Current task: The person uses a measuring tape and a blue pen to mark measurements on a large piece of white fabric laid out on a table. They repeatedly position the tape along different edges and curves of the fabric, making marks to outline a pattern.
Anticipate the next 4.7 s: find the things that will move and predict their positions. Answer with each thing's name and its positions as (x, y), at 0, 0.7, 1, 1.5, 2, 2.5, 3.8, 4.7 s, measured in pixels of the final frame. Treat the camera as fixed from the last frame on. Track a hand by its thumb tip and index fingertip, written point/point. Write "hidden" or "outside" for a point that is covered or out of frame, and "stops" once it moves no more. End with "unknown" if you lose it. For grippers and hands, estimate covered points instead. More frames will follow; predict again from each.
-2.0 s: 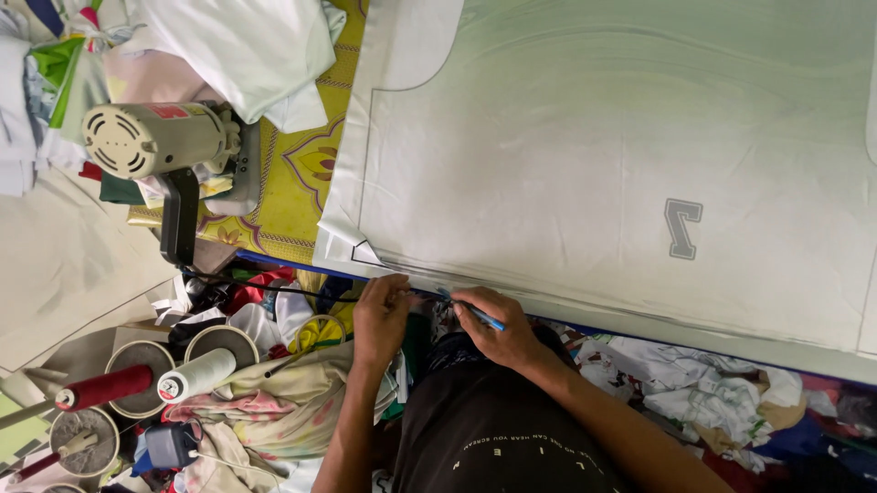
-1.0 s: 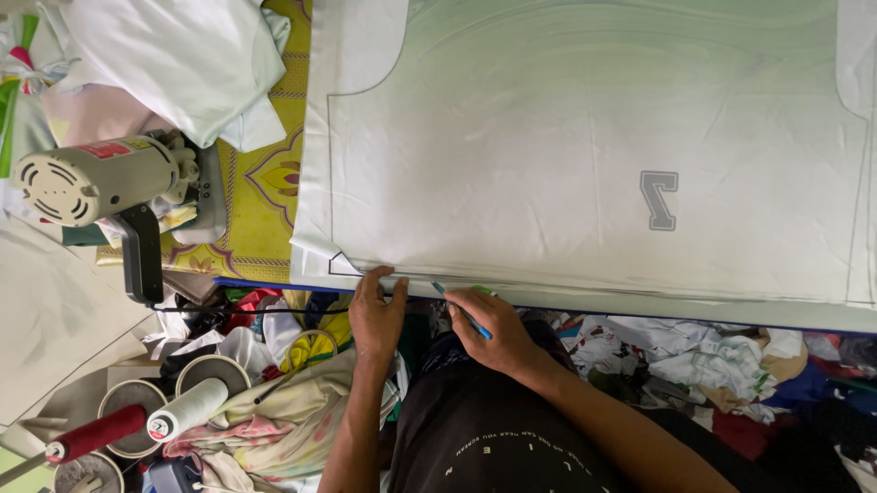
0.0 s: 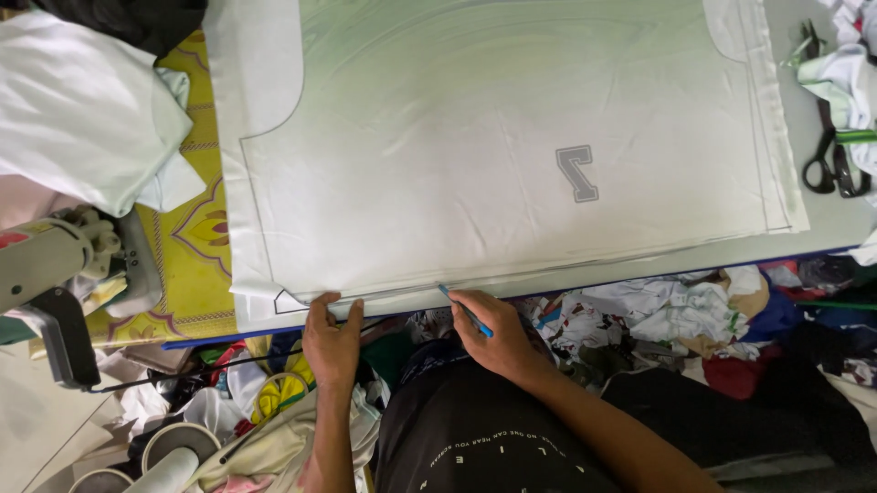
blue pen: (471, 316) (519, 310) (524, 307) (550, 301) (566, 299) (591, 296) (636, 319) (762, 327)
pink measuring tape: hidden hidden hidden hidden hidden hidden (502, 265) (720, 216)
left hand: (357, 304)/(337, 299) (357, 304)/(340, 300) (364, 302)/(341, 302) (361, 303)/(338, 302) (362, 302)/(338, 303) (362, 303)/(338, 304) (380, 193)/(393, 193) (717, 149)/(729, 120)
right hand: (455, 306)/(445, 291) (503, 303)/(500, 284) (510, 298)/(509, 280) (536, 290)/(536, 274) (553, 287)/(553, 272) (578, 283)/(579, 269) (610, 327)/(601, 327) (729, 323)/(723, 319)

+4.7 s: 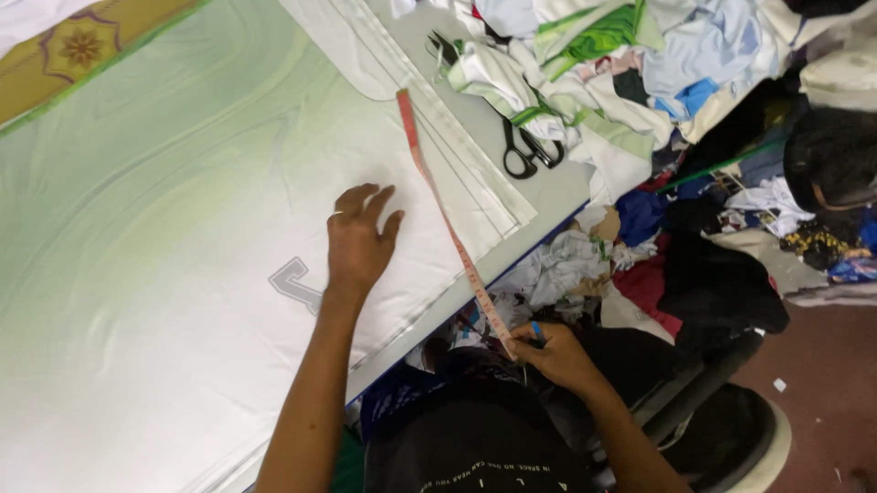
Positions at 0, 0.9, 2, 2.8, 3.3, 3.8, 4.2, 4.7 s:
blue pen: (537, 333) (529, 357) (587, 283) (548, 338) (535, 331) (524, 325) (515, 300) (484, 290)
pink measuring tape: (459, 246) (454, 247) (473, 219) (466, 252) (458, 249) (454, 245) (444, 225) (435, 210)
left hand: (396, 213)/(387, 185) (428, 202)/(408, 168) (465, 269)/(459, 270) (447, 229)/(442, 212) (451, 234)/(435, 205) stops
right hand: (509, 346)/(506, 341) (513, 365)/(512, 356) (548, 297)/(545, 297) (525, 351)/(524, 355) (519, 342)/(515, 343) (516, 336)/(512, 332) (503, 300)/(493, 291) (489, 289)/(468, 266)

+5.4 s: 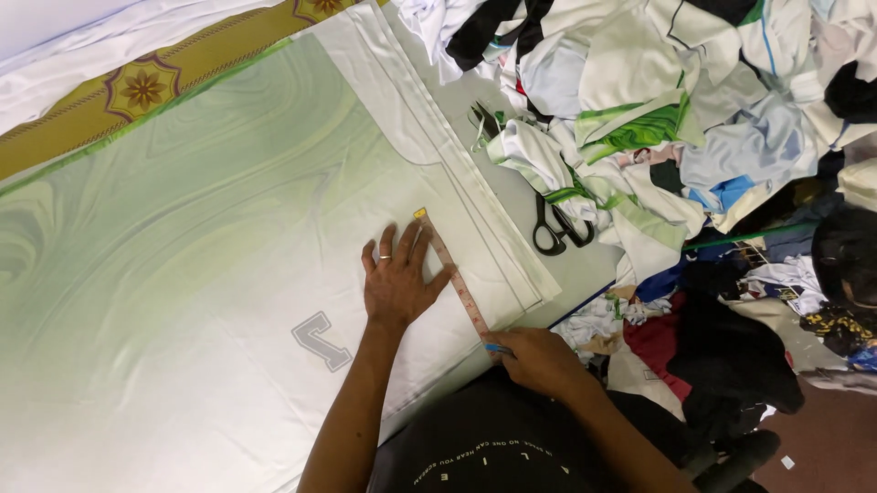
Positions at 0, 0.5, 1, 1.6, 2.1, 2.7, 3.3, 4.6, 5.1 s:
blue pen: (499, 349) (524, 252) (494, 260) (486, 263) (468, 217) (463, 213) (469, 207) (408, 160) (382, 130)
pink measuring tape: (456, 281) (460, 285) (458, 283) (457, 284) (458, 285) (456, 283) (456, 284) (444, 258) (443, 259)
left hand: (449, 270)/(427, 232) (451, 269)/(428, 230) (450, 267)/(427, 229) (448, 268)/(425, 230) (447, 268)/(425, 229) (446, 268)/(425, 228) (447, 269)/(424, 228) (445, 258)/(424, 219) (444, 250)/(420, 214)
right hand: (503, 355)/(484, 341) (516, 237)/(496, 254) (465, 255)/(464, 254) (461, 257)/(459, 255) (442, 216)/(440, 212) (439, 212)/(435, 208) (444, 208)/(440, 202) (395, 180)/(387, 181) (363, 147)/(358, 148)

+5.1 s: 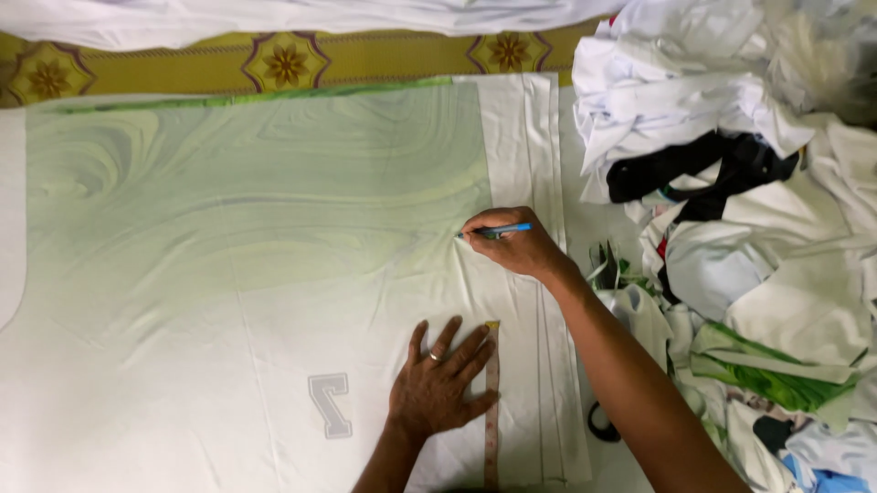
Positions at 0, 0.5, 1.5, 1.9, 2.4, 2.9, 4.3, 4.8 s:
blue pen: (497, 230) (481, 157) (577, 367) (485, 462) (484, 420) (484, 422) (581, 409) (654, 262)
pink measuring tape: (492, 404) (494, 384) (492, 393) (485, 379) (470, 312) (466, 315) (489, 316) (372, 88)
left hand: (497, 391)/(491, 342) (496, 386)/(489, 340) (489, 399)/(488, 354) (477, 358)/(484, 336) (430, 238)/(428, 207) (434, 237)/(434, 207) (362, 234)/(352, 204) outside
right hand: (469, 237)/(463, 235) (458, 161)/(450, 158) (549, 363)/(538, 369) (472, 467)/(468, 448) (468, 427)/(473, 413) (470, 427)/(471, 413) (544, 424)/(545, 404) unknown

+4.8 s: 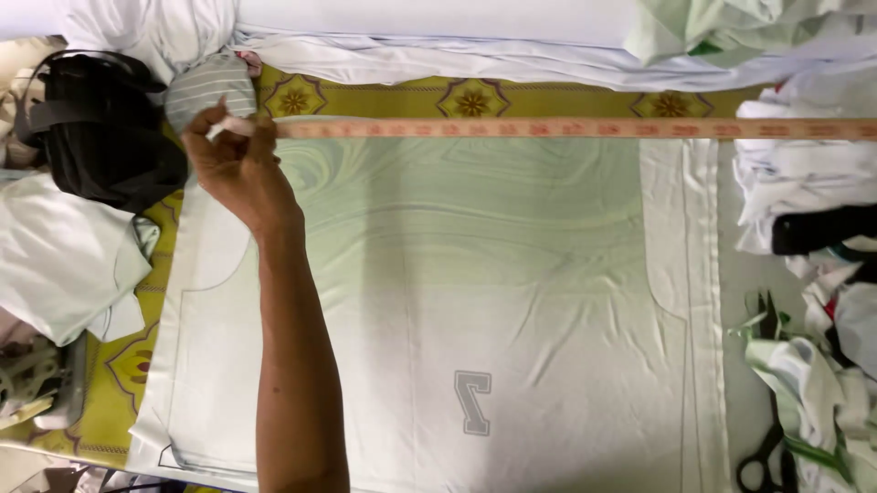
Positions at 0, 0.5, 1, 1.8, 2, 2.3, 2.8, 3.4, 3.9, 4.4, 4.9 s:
blue pen: (834, 318) outside outside (769, 471) (699, 461) (628, 466) outside outside (414, 314) (274, 184) (283, 188)
pink measuring tape: (548, 129) (590, 238) (603, 238) (594, 231) stops
left hand: (272, 121)/(234, 118) (354, 213)/(326, 192) (366, 220)/(340, 211) (399, 345)/(376, 320) (377, 384)/(352, 361) (332, 300)/(307, 278) (310, 230)/(297, 213) (302, 229)/(285, 212) (303, 233)/(284, 214) (287, 225)/(272, 207) (285, 224)/(269, 206)

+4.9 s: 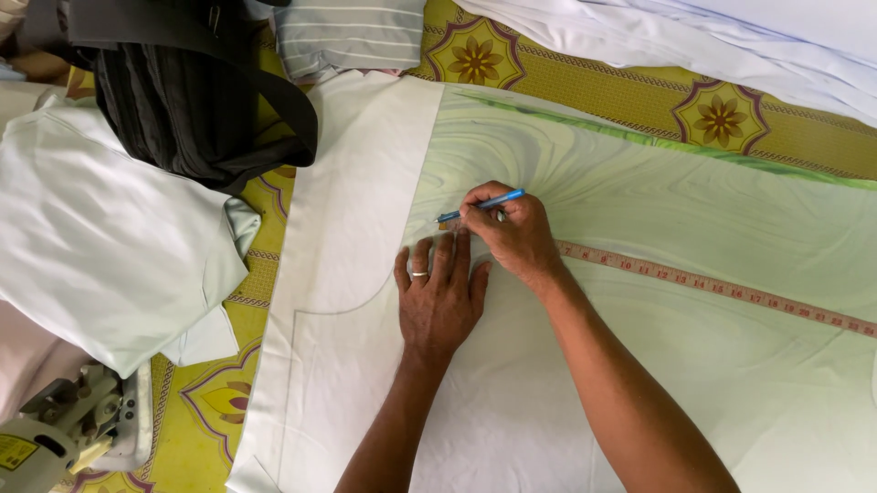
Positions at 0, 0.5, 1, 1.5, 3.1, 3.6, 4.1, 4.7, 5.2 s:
blue pen: (482, 205) (492, 184) (501, 140) (520, 130) outside outside outside outside outside
right hand: (461, 211)/(462, 207) (475, 186)/(472, 182) (485, 147)/(483, 142) (502, 132)/(502, 123) outside unknown

